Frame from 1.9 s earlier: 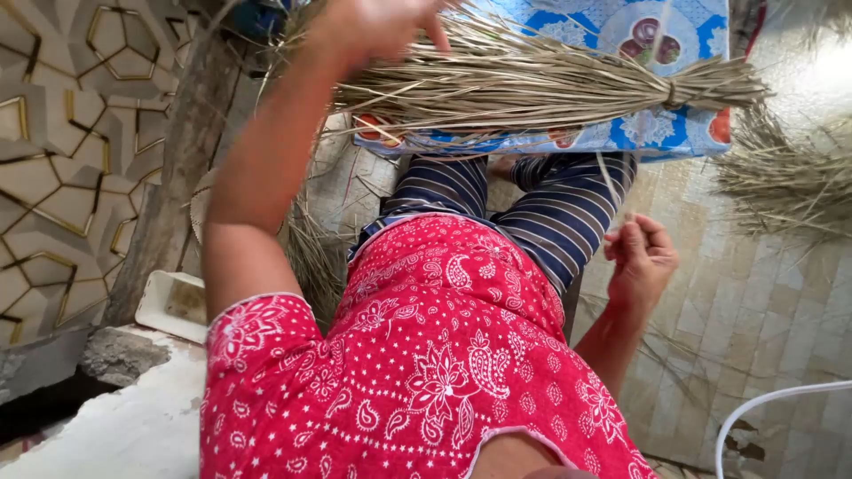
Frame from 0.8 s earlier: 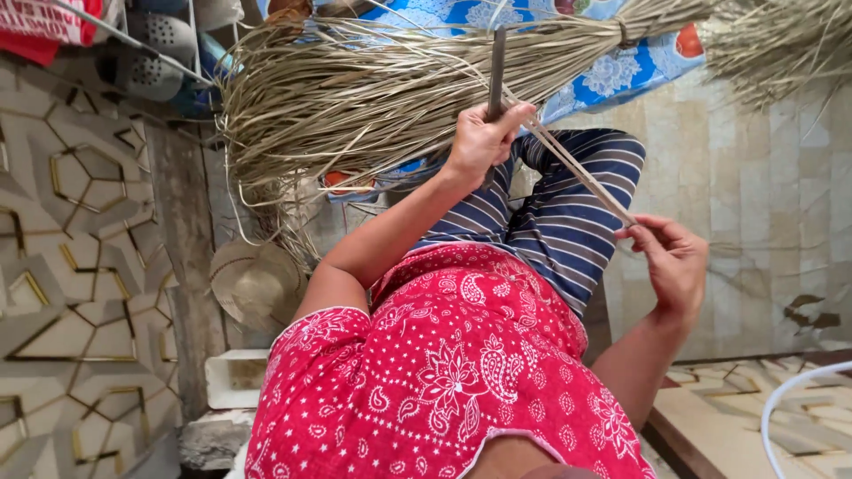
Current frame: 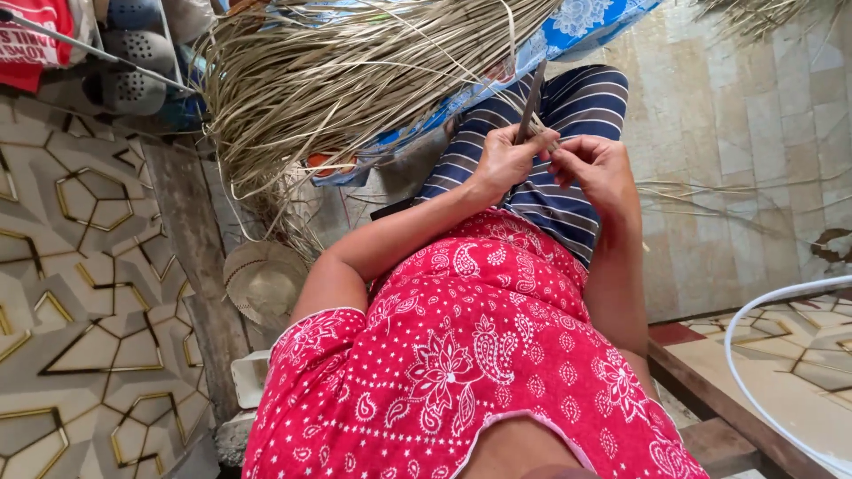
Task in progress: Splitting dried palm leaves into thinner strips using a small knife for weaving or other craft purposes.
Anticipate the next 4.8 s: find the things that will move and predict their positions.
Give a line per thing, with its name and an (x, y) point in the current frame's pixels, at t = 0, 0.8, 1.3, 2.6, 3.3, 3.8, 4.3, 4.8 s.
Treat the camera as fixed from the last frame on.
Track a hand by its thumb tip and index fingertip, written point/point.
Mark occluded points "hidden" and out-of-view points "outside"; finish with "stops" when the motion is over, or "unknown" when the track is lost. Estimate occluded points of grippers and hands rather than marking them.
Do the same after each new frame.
small metal knife: (530, 106) (559, 94) hidden (564, 47) (524, 25) (494, 56) (488, 68) (481, 64)
dried palm leaf strip: (522, 114) (576, 112) (559, 83) (593, 40) (561, 61) (532, 82) (526, 84) (516, 86)
left hand: (558, 134)/(553, 144) (586, 129)/(585, 125) outside (581, 75)/(579, 81) (543, 64)/(552, 60) (520, 79)/(526, 94) (511, 89)/(515, 105) (507, 82)/(511, 91)
right hand: (551, 151)/(548, 154) (596, 147)/(594, 152) (614, 138)/(611, 144) outside (562, 33)/(556, 24) (532, 58)/(524, 55) (524, 57)/(517, 59) (514, 45)/(507, 44)

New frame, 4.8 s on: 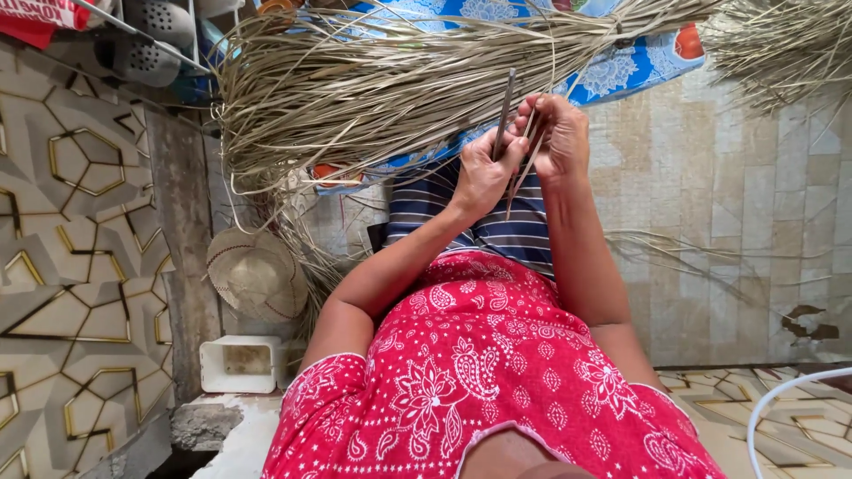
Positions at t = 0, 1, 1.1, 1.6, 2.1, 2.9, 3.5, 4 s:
small metal knife: (503, 120) (526, 152) (529, 154) (531, 212) (468, 138) (536, 176) (543, 200) (502, 189)
dried palm leaf strip: (532, 144) (551, 127) (551, 132) (559, 132) (531, 141) (575, 139) (591, 135) (527, 156)
left hand: (525, 141)/(527, 151) (538, 171)/(534, 182) (538, 173)/(533, 184) (529, 216)/(524, 217) (498, 154)/(503, 164) (545, 195)/(542, 205) (549, 212)/(526, 222) (518, 206)/(512, 216)
right hand: (537, 102)/(530, 99) (552, 92)/(545, 85) (556, 88)/(549, 82) (568, 66)/(563, 59) (632, 76)/(703, 46) (577, 144)/(572, 143) (704, 77)/(710, 68) outside

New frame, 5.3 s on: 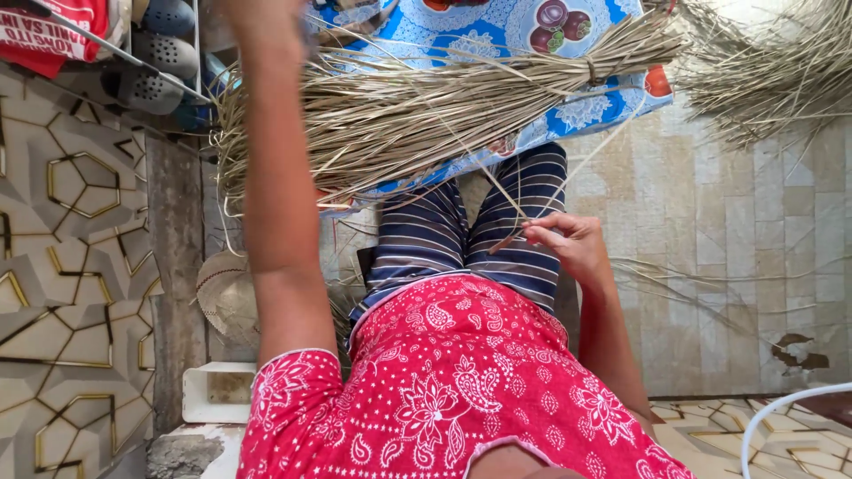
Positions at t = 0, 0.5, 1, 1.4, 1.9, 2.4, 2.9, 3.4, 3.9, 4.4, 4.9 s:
small metal knife: hidden (232, 66) (500, 192) (442, 147) (455, 167) (459, 168) (469, 175) (470, 179) (477, 187) (497, 207) (515, 239)
dried palm leaf strip: (503, 190) (510, 192) (489, 165) (479, 181) (486, 166) (480, 168) (488, 175) (488, 180) (488, 177) (496, 171) (506, 173)
left hand: outside (228, 5)/(240, 14) (501, 214)/(499, 217) (477, 175)/(479, 179) (490, 193)/(490, 189) (481, 195)/(483, 195) (482, 196)/(488, 201) (481, 203)/(487, 207) (482, 201)/(486, 209) (496, 220)/(496, 226) (507, 251)/(511, 249)
right hand: (526, 231)/(525, 228) (525, 223)/(524, 222) (501, 217)/(506, 213) (488, 225)/(495, 220) (488, 210)/(496, 206) (489, 186)/(487, 178) (485, 182)/(484, 178) (487, 187)/(487, 186) (491, 181)/(491, 183) (494, 166)/(494, 166) (503, 151)/(504, 151)

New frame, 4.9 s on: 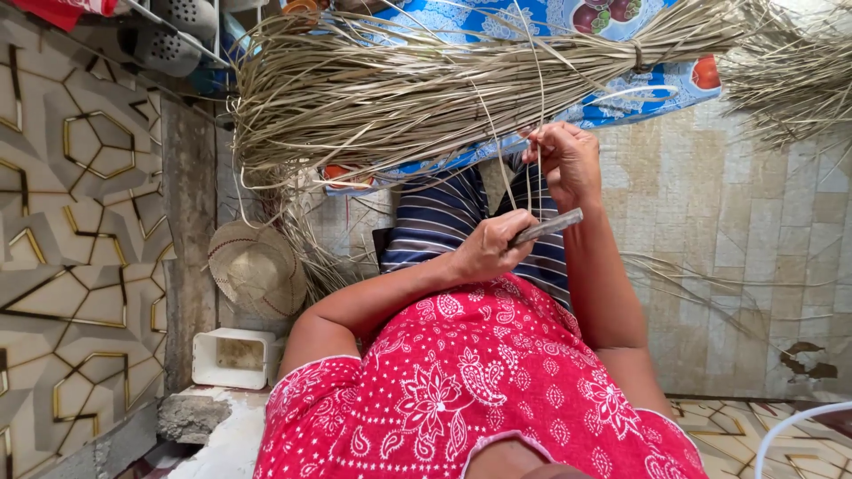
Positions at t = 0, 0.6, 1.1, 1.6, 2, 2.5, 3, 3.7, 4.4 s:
small metal knife: (543, 229) (549, 261) (498, 132) (514, 154) (511, 170) (474, 170) (454, 171) (393, 95) (471, 154)
dried palm leaf strip: (539, 160) (540, 157) (528, 168) (521, 184) (526, 180) (536, 174) (525, 176) (502, 154) (469, 159)
left hand: (533, 240)/(538, 239) (538, 263)/(540, 261) (527, 159)/(523, 162) (527, 185)/(532, 186) (517, 207)/(515, 212) (487, 207)/(484, 207) (465, 207)/(466, 205) (421, 134)/(421, 123) (496, 179)/(497, 179)
right hand: (536, 136)/(538, 136) (540, 122)/(543, 122) (532, 113)/(535, 115) (558, 135)/(558, 135) (724, 97)/(718, 106) outside/(845, 127) (619, 137)/(611, 152) (610, 219)/(605, 218) (511, 209)/(503, 199)

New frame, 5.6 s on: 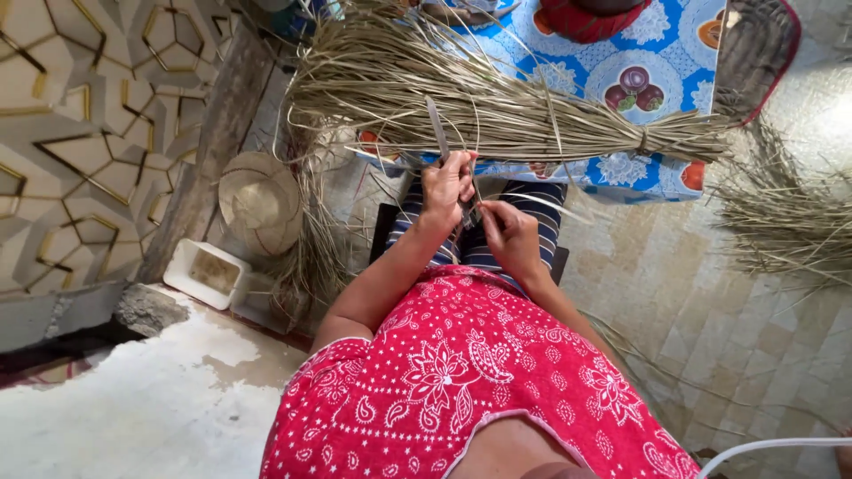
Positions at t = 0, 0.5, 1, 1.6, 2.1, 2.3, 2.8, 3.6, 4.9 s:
small metal knife: (442, 144) (383, 127) (380, 136) (388, 144) (462, 158) (451, 97) (493, 151) (439, 153) (423, 172)
dried palm leaf strip: (473, 166) (412, 178) (425, 200) (453, 218) (485, 174) (510, 170) (506, 149) (459, 162) (464, 128)
left hand: (471, 156)/(478, 155) (412, 137)/(420, 145) (409, 145)/(418, 147) (419, 159)/(427, 157) (487, 176)/(495, 179) (473, 115)/(483, 113) (500, 186)/(496, 193) (465, 180)/(472, 176) (411, 180)/(420, 201)
right hand: (481, 207)/(475, 205) (422, 231)/(417, 227) (458, 286)/(450, 282) (522, 316)/(515, 311) (502, 231)/(499, 228) (545, 252)/(538, 259) (518, 217)/(511, 224) (466, 209)/(461, 213) (510, 205)/(504, 209)

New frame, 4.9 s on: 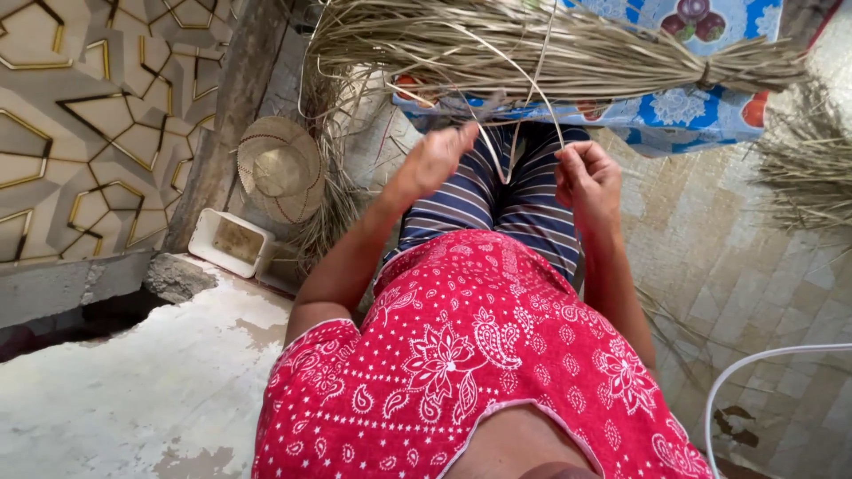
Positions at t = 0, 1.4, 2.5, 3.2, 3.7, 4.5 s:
small metal knife: (477, 117) (548, 156) (558, 155) (564, 163) (520, 93) (558, 156)
dried palm leaf strip: (519, 69) (545, 87) (511, 98) (492, 113) (508, 126) (491, 118)
left hand: (468, 123)/(470, 150) (524, 185)/(542, 144) (545, 165)/(543, 155) (551, 173)/(542, 191) (500, 106)/(497, 134) (546, 167)/(542, 185)
right hand: (566, 149)/(559, 154) (574, 157)/(570, 156) (547, 172)/(546, 176) (549, 184)/(550, 190) (581, 197)/(577, 205) (542, 176)/(538, 181)

